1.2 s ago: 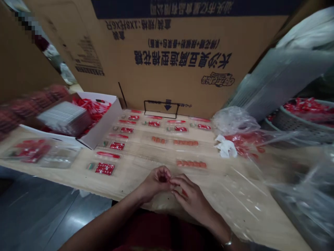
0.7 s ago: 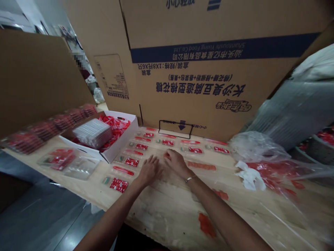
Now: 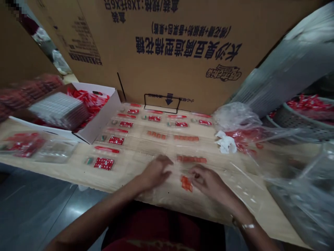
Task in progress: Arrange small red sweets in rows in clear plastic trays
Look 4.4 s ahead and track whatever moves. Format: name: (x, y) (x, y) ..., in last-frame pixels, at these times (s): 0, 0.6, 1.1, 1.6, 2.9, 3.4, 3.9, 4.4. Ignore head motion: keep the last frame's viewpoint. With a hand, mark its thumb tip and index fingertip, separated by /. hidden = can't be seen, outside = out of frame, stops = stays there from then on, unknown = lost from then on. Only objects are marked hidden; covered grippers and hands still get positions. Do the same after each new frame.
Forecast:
bunch of small red sweets: (186, 183) (179, 175) (186, 181) (183, 186) (145, 152) hidden hidden hidden
left hand: (167, 168)/(171, 162) (170, 172)/(173, 170) (174, 174)/(176, 174) (171, 178)/(177, 179) (143, 160)/(146, 156) (135, 171)/(138, 164) (146, 168)/(145, 163) (175, 178)/(178, 179)
right hand: (189, 175)/(187, 174) (181, 179)/(176, 169) (184, 181)/(181, 180) (184, 187)/(183, 188) (151, 152)/(150, 152) (143, 133)/(142, 137) (188, 161)/(183, 162) (193, 174)/(184, 174)

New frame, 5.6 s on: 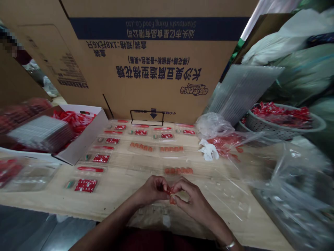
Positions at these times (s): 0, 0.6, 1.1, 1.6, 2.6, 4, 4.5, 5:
cluster of small red sweets: (170, 190) (169, 197) (163, 190) (164, 201) (159, 189) hidden (147, 185) (148, 171)
left hand: (174, 199)/(166, 193) (169, 202)/(164, 208) (168, 195)/(165, 196) (163, 205)/(161, 210) (163, 192)/(155, 189) (143, 176)/(140, 175) (146, 185)/(147, 187) (137, 182)/(140, 178)
right hand: (175, 194)/(175, 197) (179, 189)/(176, 190) (171, 191)/(167, 192) (169, 200)/(165, 202) (165, 191)/(165, 195) (153, 173)/(153, 179) (148, 185)/(147, 186) (145, 174)/(147, 173)

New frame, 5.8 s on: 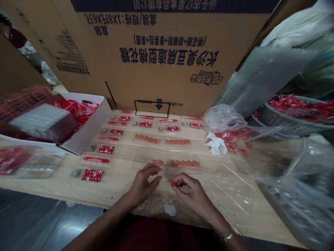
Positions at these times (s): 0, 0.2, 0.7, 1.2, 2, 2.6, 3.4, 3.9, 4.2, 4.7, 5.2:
small red sweet: (173, 184) (166, 184) (154, 181) hidden hidden (145, 165) hidden hidden hidden hidden hidden
handful of small red sweets: hidden hidden hidden hidden hidden hidden hidden hidden hidden (214, 162) (176, 177)
left hand: (159, 175)/(162, 171) (166, 186)/(165, 185) (152, 177)/(151, 184) (140, 168)/(143, 167) (142, 164)/(146, 164) (143, 165)/(144, 165) (148, 160)/(147, 159) unknown
right hand: (174, 187)/(173, 186) (166, 188)/(168, 188) (156, 182)/(156, 184) (149, 164)/(147, 164) (151, 159)/(147, 158) (145, 163)/(145, 161) (228, 148)/(225, 149) (226, 129)/(227, 128) unknown

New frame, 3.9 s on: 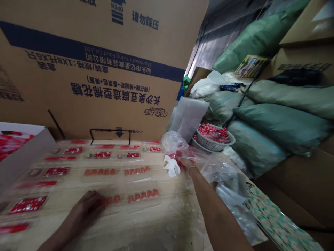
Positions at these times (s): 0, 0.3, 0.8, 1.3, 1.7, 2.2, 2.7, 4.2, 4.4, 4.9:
handful of small red sweets: hidden hidden (171, 188) (133, 220) (129, 223) (115, 227) (112, 227) (98, 235) (91, 233) (126, 231)

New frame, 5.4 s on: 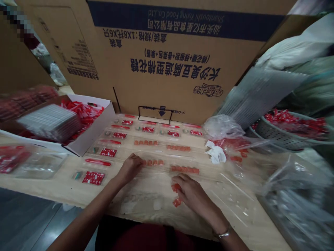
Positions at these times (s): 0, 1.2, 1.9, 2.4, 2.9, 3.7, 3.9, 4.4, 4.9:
handful of small red sweets: (176, 188) hidden (179, 183) (180, 187) (176, 184) (155, 194) hidden hidden hidden
left hand: (142, 164)/(144, 167) (139, 170)/(141, 170) (143, 183)/(146, 177) (173, 186)/(175, 191) (173, 183)/(175, 186) (143, 188)/(146, 187) (155, 188)/(158, 188) (170, 185)/(165, 182) (156, 189)/(152, 185)
right hand: (181, 189)/(174, 189) (176, 192)/(172, 194) (196, 184)/(190, 186) (187, 187)/(183, 190) (180, 186)/(178, 186) (169, 191)/(165, 194) (183, 185)/(179, 187) (172, 187)/(168, 191) (156, 192)/(153, 190)

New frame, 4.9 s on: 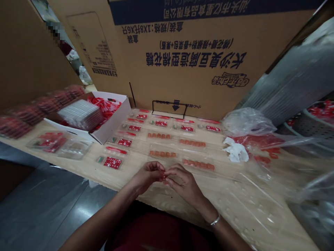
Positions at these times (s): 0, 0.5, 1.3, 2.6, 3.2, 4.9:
clump of small red sweets: hidden hidden (190, 192) (196, 187) (195, 185) hidden
left hand: (167, 175)/(163, 172) (151, 181)/(153, 178) (175, 190)/(175, 188) (146, 180)/(148, 182) (158, 179)/(161, 182) (144, 185)/(145, 189)
right hand: (167, 178)/(164, 176) (164, 180)/(163, 183) (198, 196)/(193, 197) (155, 181)/(153, 182) (201, 182)/(195, 177) (177, 175)/(174, 178)

